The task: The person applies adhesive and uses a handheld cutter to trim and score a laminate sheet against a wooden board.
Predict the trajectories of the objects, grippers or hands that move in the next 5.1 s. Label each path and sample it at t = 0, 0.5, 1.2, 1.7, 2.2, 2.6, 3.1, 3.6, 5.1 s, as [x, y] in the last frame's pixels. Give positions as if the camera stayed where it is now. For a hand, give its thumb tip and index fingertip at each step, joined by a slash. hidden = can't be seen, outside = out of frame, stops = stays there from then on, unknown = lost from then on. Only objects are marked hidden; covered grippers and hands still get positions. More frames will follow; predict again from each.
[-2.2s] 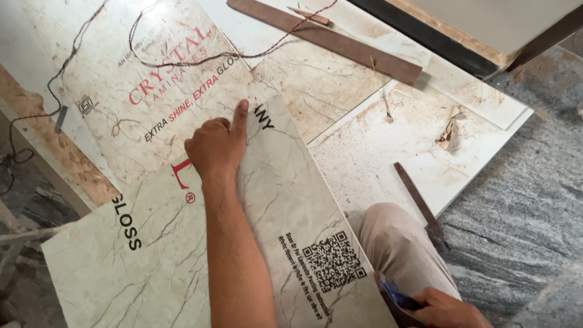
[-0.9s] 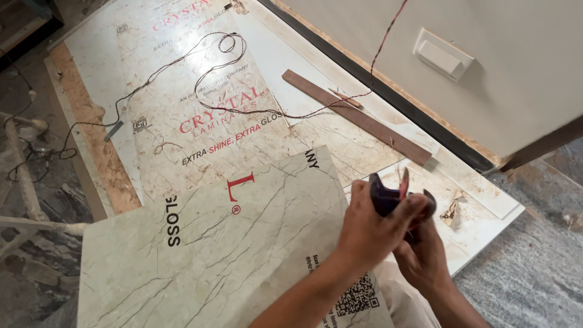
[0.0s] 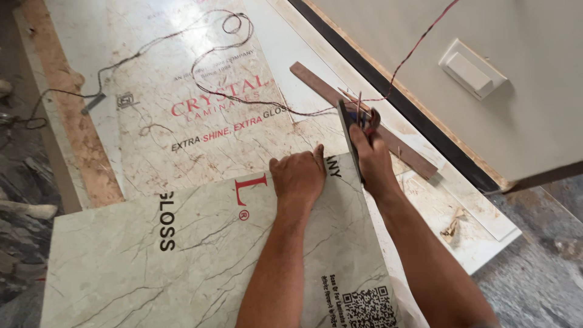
marble-patterned laminate panel with QR code: [219, 272] [215, 271] [214, 267] [226, 270] [242, 273] [271, 282] [305, 281] [278, 272] [246, 266]
blue and red hand plane: [355, 137] [352, 135] [368, 178] [379, 197] [385, 208] [420, 309] outside outside [372, 185]
left hand: [320, 147]/[311, 171] [318, 144]/[310, 172] [319, 142]/[311, 171] [321, 142]/[311, 168] [325, 141]/[314, 168] [341, 150]/[328, 151] [404, 203]/[374, 189] outside [319, 147]/[310, 166]
right hand: [355, 129]/[350, 138] [355, 129]/[348, 134] [366, 167]/[363, 169] [378, 192]/[372, 186] [384, 206]/[378, 208] [425, 313]/[421, 301] outside outside [371, 175]/[368, 174]

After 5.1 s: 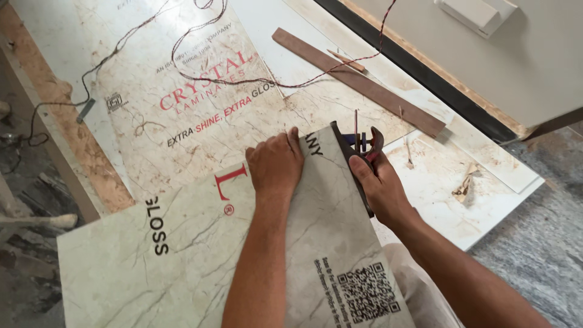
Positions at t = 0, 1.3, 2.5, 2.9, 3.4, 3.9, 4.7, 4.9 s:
marble-patterned laminate panel with QR code: [232, 264] [244, 270] [260, 254] [261, 278] [268, 294] [251, 279] [237, 299] [237, 300]
blue and red hand plane: [355, 162] outside hidden hidden hidden hidden hidden hidden
left hand: [294, 130]/[289, 150] [325, 133]/[315, 135] outside outside outside [270, 219]/[247, 215] [266, 201]/[255, 197] [265, 201]/[252, 198]
right hand: [352, 152]/[352, 150] [479, 286]/[483, 265] [518, 293]/[519, 281] [557, 307]/[556, 297] outside [326, 96]/[330, 93] [331, 98]/[340, 91] [332, 97]/[339, 91]

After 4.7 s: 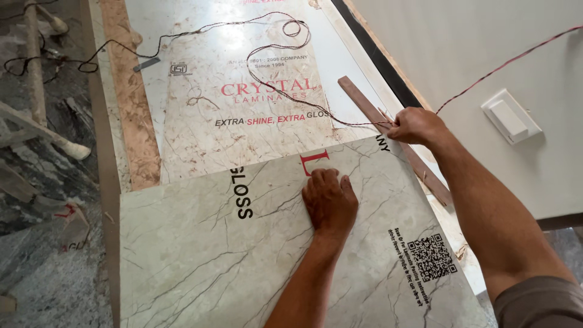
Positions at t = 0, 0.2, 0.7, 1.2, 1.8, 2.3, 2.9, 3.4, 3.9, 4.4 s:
right hand: [395, 135]/[399, 134] [397, 134]/[401, 133] [395, 131]/[398, 134] [399, 131]/[400, 134] [396, 132]/[398, 131] [396, 134]/[396, 130] [392, 135]/[396, 137] [386, 137]/[388, 131] [383, 142]/[386, 136] [391, 139]/[391, 138]

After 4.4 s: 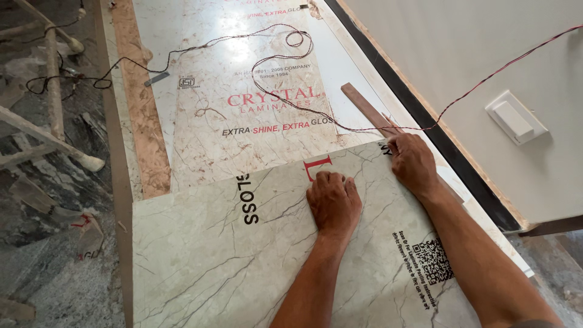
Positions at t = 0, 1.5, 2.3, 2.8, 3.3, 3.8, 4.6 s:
right hand: [392, 146]/[393, 146] [374, 162]/[372, 158] [355, 159]/[356, 155] [356, 159]/[360, 157] [407, 171]/[407, 165] [412, 170]/[415, 170] [408, 177]/[412, 179]

